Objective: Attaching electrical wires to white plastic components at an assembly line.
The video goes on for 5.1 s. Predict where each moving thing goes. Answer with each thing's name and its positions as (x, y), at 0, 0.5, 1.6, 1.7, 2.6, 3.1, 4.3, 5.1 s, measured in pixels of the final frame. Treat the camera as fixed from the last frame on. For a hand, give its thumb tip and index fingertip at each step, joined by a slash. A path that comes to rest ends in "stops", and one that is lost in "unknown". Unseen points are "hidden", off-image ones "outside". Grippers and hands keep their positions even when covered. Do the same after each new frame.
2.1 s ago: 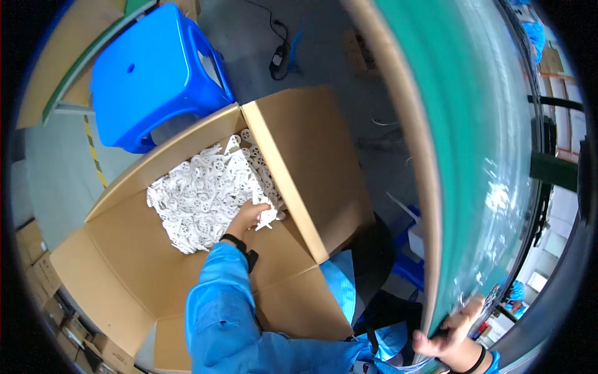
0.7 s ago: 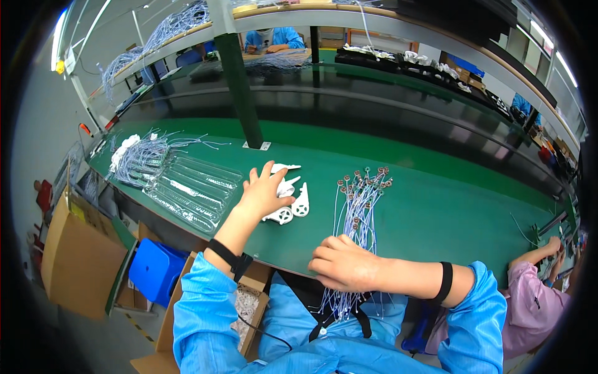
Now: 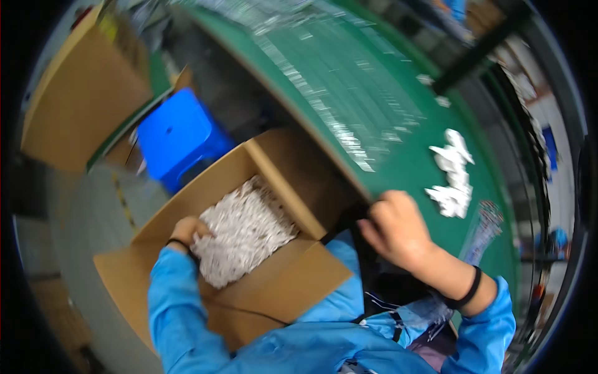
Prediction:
second handful of white plastic parts: hidden hidden (274, 231) (271, 228) (412, 131) (430, 153) hidden hidden
clear plastic tray: (341, 89) (341, 89) (341, 89) (341, 89) (341, 89) (341, 89) (197, 99) (169, 138)
left hand: (213, 238)/(206, 236) (267, 232)/(248, 219) (280, 236)/(274, 234) (277, 232)/(273, 230) (401, 179)/(390, 157) (414, 170)/(416, 123) (186, 169)/(175, 155) (183, 161)/(189, 165)
right hand: (368, 225)/(378, 219) (392, 220)/(397, 223) (408, 240)/(403, 231) (396, 224)/(396, 228) (432, 294)/(435, 286) (419, 295)/(421, 289) (386, 268)/(383, 260) (382, 249)/(375, 240)

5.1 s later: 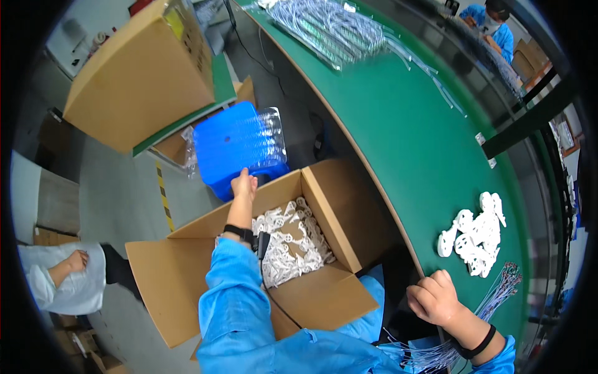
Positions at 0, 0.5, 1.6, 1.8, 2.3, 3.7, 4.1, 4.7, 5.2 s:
third handful of white plastic parts: hidden hidden (327, 261) (326, 260) (295, 244) (490, 224) hidden hidden hidden
left hand: (244, 167)/(248, 173) (278, 250)/(269, 248) (328, 267)/(319, 253) (327, 266)/(323, 254) (292, 246)/(297, 230) (485, 229)/(499, 213) (480, 298)/(480, 293) (481, 266)/(481, 255) (493, 258)/(489, 253)
right hand: (414, 297)/(411, 290) (377, 178)/(369, 134) (410, 197)/(398, 142) (401, 192)/(389, 137) (379, 178)/(371, 132) (478, 320)/(475, 321) (477, 331)/(475, 332) (478, 342)/(476, 339) (474, 352)/(473, 347)

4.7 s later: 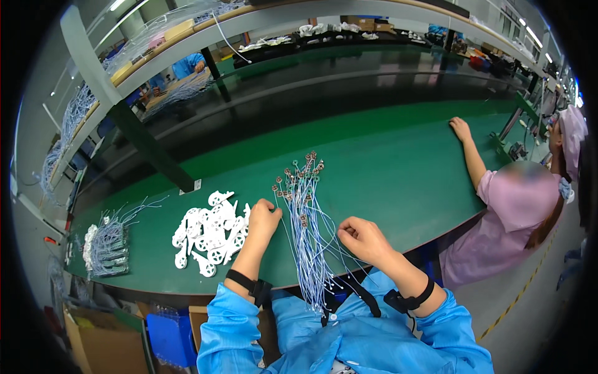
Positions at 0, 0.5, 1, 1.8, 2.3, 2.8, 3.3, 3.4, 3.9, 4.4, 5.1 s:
blue-white wire with round circuit board: (284, 224) (273, 235) (284, 223) (318, 283) (296, 301) (295, 289) (321, 250) (324, 246) (303, 263) (285, 290) (275, 274)
white plastic wheel-shaped housing: hidden hidden hidden (246, 224) (246, 224) (246, 224) (249, 221) (257, 221) (273, 274) (267, 293) (276, 296)
left hand: (278, 212)/(270, 209) (263, 206)/(258, 210) (273, 222)/(271, 220) (299, 311)/(300, 308) (245, 317)/(246, 311) (282, 300)/(284, 287) (255, 240)/(254, 234) (260, 242)/(260, 237) (271, 295)/(267, 289) (281, 307)/(273, 299) (276, 305)/(260, 282)
right hand: (342, 233)/(344, 231) (359, 235)/(357, 233) (311, 231)/(293, 232) (318, 264)/(316, 266) (319, 276)/(315, 281) (307, 292)/(300, 286) (335, 253)/(332, 259) (338, 250)/(335, 255) (315, 265)/(317, 260) (292, 294)/(284, 288) (270, 234)/(254, 238)

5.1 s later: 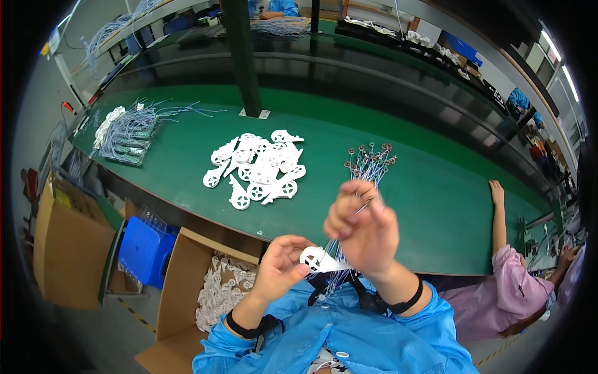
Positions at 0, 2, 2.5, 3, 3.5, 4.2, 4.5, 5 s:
blue-white wire with round circuit board: (338, 238) (335, 257) (337, 257) (326, 258) (326, 256) (327, 259) (326, 257) (331, 255)
white plastic wheel-shaped housing: (320, 261) (320, 268) (325, 269) (316, 273) (316, 268) (319, 272) stops
left hand: (308, 270)/(302, 240) (290, 270)/(313, 240) (297, 271)/(316, 243) (288, 270)/(317, 247) (291, 264)/(315, 242) (294, 267)/(320, 245) (297, 272)/(322, 246) (303, 272)/(321, 244)
right hand: (372, 197)/(351, 193) (325, 272)/(317, 256) (328, 271)/(323, 260) (324, 274)/(317, 260) (328, 271)/(316, 257) (333, 275)/(321, 259) (331, 276)/(321, 262) (337, 272)/(322, 262)

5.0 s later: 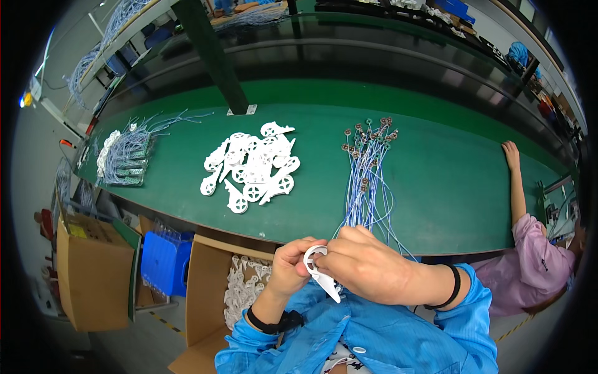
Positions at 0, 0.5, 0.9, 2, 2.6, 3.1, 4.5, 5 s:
blue-white wire with round circuit board: (318, 266) (325, 256) (346, 199) (422, 91) (422, 91) (422, 91) hidden hidden
white plastic wheel-shaped housing: (320, 273) (322, 264) (341, 168) (461, 110) (461, 110) (461, 110) hidden hidden
white plastic wheel-shaped housing: hidden hidden (294, 160) (282, 170) (298, 236) (305, 234) (284, 264) (267, 267)
blue-white wire with round circuit board: hidden hidden hidden hidden (362, 211) (375, 197) (318, 260) (313, 264)
left hand: (303, 274)/(322, 241) (294, 256)/(327, 235) (294, 191)/(318, 196) (274, 172)/(271, 171) (296, 232)/(294, 231) (311, 232)/(312, 216) (295, 264)/(295, 257) (278, 269)/(279, 264)
right hand: (338, 273)/(320, 264) (343, 251)/(335, 228) (345, 158)/(340, 151) (377, 183)/(382, 176) (366, 186)/(366, 179) (389, 162)/(395, 148) (332, 277)/(334, 273) (346, 295)/(345, 291)

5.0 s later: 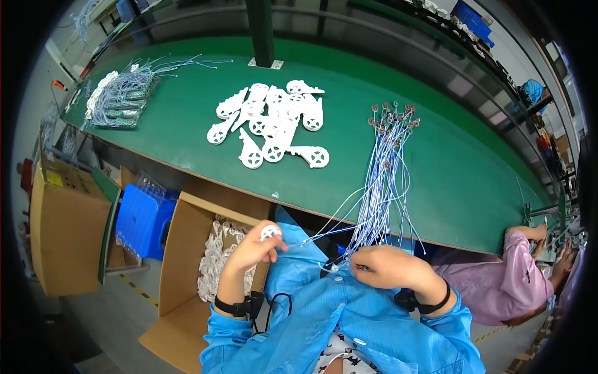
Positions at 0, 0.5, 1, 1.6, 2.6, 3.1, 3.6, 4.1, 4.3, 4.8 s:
white plastic wheel-shaped housing: (271, 234) (313, 238) (348, 231) (256, 267) (308, 252) (319, 241) (328, 240) (333, 246) stops
blue-white wire with round circuit board: (322, 237) (349, 254) (362, 234) (324, 252) (319, 255) (331, 241) stops
left hand: (280, 238)/(281, 232) (295, 219)/(331, 217) (336, 223)/(348, 206) (236, 261)/(251, 252) (294, 259)/(305, 227) (304, 255)/(311, 217) (309, 242)/(323, 212) (315, 243)/(335, 218) (312, 244)/(336, 222) (318, 243)/(339, 221)
right hand: (357, 273)/(356, 268) (365, 260)/(365, 264) (356, 237)/(356, 235) (347, 201)/(331, 184) (322, 263)/(312, 239) (332, 252)/(341, 234) (338, 246)/(337, 230) (345, 247)/(342, 231) (345, 248)/(340, 231) (352, 252)/(339, 236)

